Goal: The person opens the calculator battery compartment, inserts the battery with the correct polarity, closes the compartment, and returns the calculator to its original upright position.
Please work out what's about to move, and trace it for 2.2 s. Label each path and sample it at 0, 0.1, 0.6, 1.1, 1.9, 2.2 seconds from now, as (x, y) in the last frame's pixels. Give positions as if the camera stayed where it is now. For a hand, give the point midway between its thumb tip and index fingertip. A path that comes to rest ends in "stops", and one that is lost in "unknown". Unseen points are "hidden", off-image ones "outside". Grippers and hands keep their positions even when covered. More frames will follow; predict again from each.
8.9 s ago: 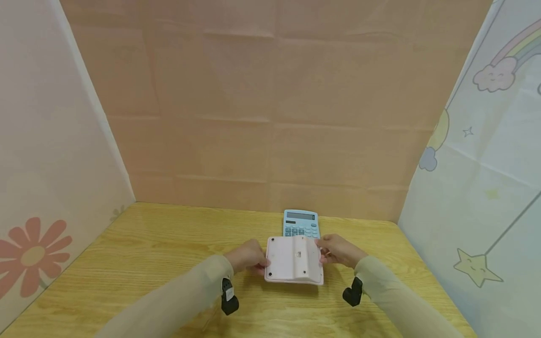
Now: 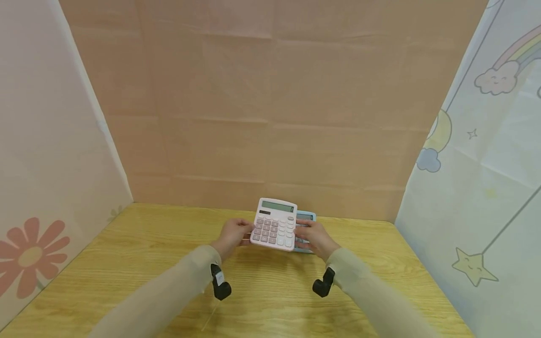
pink calculator: (274, 224) (272, 222) (260, 214) (255, 218) (253, 225) (255, 226)
left hand: (257, 229) (254, 227) (243, 218) (238, 222) (237, 232) (237, 233)
right hand: (299, 227) (296, 225) (282, 217) (275, 224) (273, 230) (275, 234)

